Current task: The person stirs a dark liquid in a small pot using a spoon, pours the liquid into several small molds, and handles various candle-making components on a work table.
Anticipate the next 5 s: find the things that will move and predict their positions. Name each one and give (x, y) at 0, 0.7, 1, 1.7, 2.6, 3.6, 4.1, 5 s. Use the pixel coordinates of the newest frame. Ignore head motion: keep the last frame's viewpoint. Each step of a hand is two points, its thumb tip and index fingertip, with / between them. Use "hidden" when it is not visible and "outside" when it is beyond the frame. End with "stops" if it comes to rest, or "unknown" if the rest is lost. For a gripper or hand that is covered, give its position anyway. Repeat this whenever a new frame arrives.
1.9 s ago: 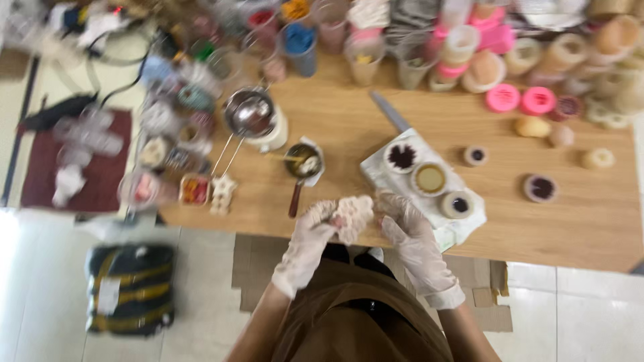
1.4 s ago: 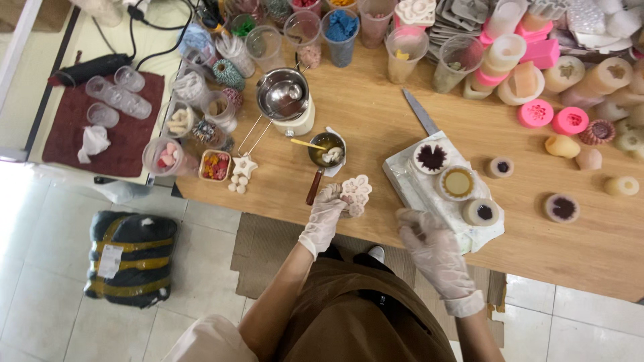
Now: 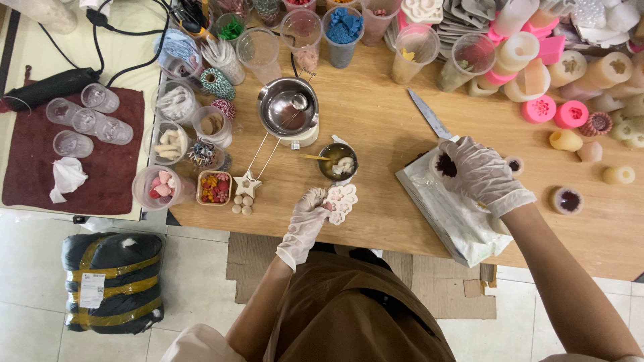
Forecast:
white flower-shaped silicone mold: (341, 202) (294, 198) (279, 197) (310, 198) (468, 167) (456, 171) stops
round white mold with dark wax: (447, 164) (383, 125) (362, 120) (353, 114) stops
steel melting pot with wire handle: (288, 108) (288, 108) (288, 108) (288, 108) (288, 108) (288, 108) (284, 110) (183, 105)
small saucepan with wooden handle: (337, 162) (337, 162) (337, 162) (337, 162) (337, 162) (337, 162) (344, 164) (294, 111)
small metal spoon: (299, 103) (299, 103) (299, 103) (299, 103) (299, 103) (299, 103) (299, 103) (208, 92)
left hand: (328, 209)/(330, 194) (289, 213)/(291, 198) (273, 218)/(273, 198) (300, 211)/(304, 198) (445, 167)/(438, 154) (265, 170)/(246, 150) (261, 153)/(270, 161) (174, 176)/(174, 176)
right hand: (446, 174)/(444, 146) (379, 128)/(381, 113) (364, 126)/(364, 108) (389, 145)/(399, 112) (480, 261)/(481, 240) (391, 237)/(396, 225) (326, 210)/(323, 214) (286, 159)/(287, 165)

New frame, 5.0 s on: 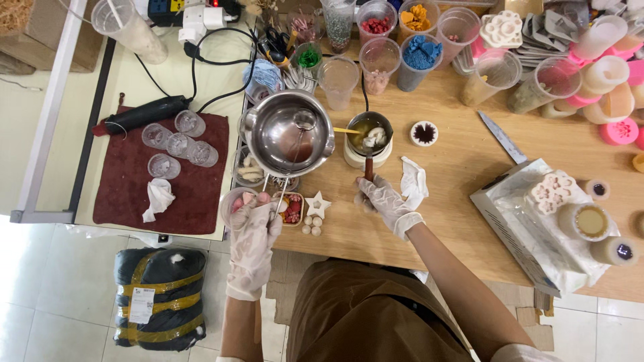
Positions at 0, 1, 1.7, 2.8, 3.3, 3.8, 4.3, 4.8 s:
steel melting pot with wire handle: (290, 134) (539, 177) (601, 186) (592, 161) (582, 161) (593, 163) (542, 163) (497, 157)
small metal spoon: (304, 121) (501, 169) (551, 171) (545, 163) (534, 171) (539, 173) (546, 169) (539, 170)
left hand: (267, 199)/(267, 200) (449, 215)/(450, 216) (517, 233)/(497, 235) (505, 202)/(496, 218) (498, 202)/(484, 215) (512, 202)/(494, 210) (475, 197)/(465, 208) (438, 195)/(435, 213)
right hand: (359, 180)/(357, 186) (518, 195)/(511, 185) (602, 184)/(608, 176) (597, 173)/(599, 158) (591, 166)/(590, 155) (587, 159)/(595, 161) (634, 147)/(611, 161) (601, 161)/(585, 167)

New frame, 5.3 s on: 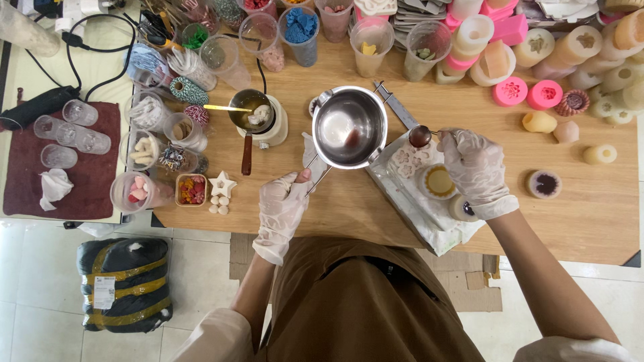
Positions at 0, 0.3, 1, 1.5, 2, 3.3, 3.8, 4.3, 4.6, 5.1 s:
steel melting pot with wire handle: (349, 128) (348, 128) (352, 128) (353, 129) (370, 134) (336, 129) (338, 127) (340, 127) (340, 126) (349, 131)
small metal spoon: (421, 137) (422, 138) (422, 136) (425, 135) (356, 129) (412, 144) (419, 153) (422, 151) (422, 152) (421, 157)
left hand: (310, 170)/(315, 187) (310, 170)/(314, 188) (312, 171)/(315, 189) (314, 172)/(316, 190) (326, 175)/(323, 190) (301, 166)/(302, 179) (302, 164)/(300, 183) (303, 164)/(302, 180) (303, 164)/(304, 184) (310, 169)/(304, 191)
right hand: (445, 135)/(445, 140) (447, 140)/(444, 144) (447, 153)/(449, 152) (459, 146)/(455, 153) (426, 135)/(420, 128) (449, 135)/(441, 142) (448, 157)/(447, 158) (446, 170)/(446, 167) (444, 173)/(447, 166) (441, 190)/(441, 172)

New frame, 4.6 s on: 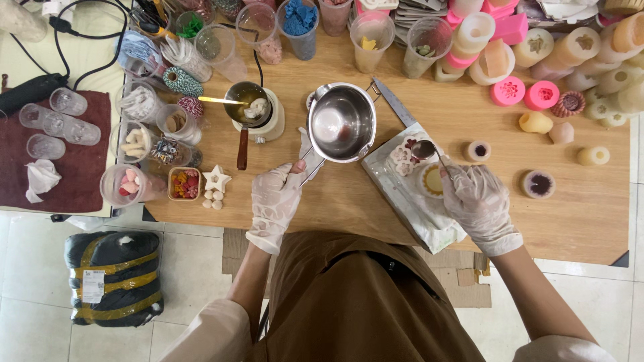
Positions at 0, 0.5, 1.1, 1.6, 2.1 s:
steel melting pot with wire handle: (341, 123) (350, 127) (384, 132) (405, 134) (372, 131)
small metal spoon: (424, 150) (422, 155) (372, 131) (391, 150) (431, 149)
left hand: (303, 161)/(303, 181) (310, 166)/(303, 188) (334, 168)/(331, 180) (355, 168)/(348, 177) (331, 161)/(326, 175)
right hand: (445, 171)/(448, 164) (442, 188)/(442, 170) (434, 136)/(426, 126) (429, 132)/(425, 141) (466, 149)/(463, 157)

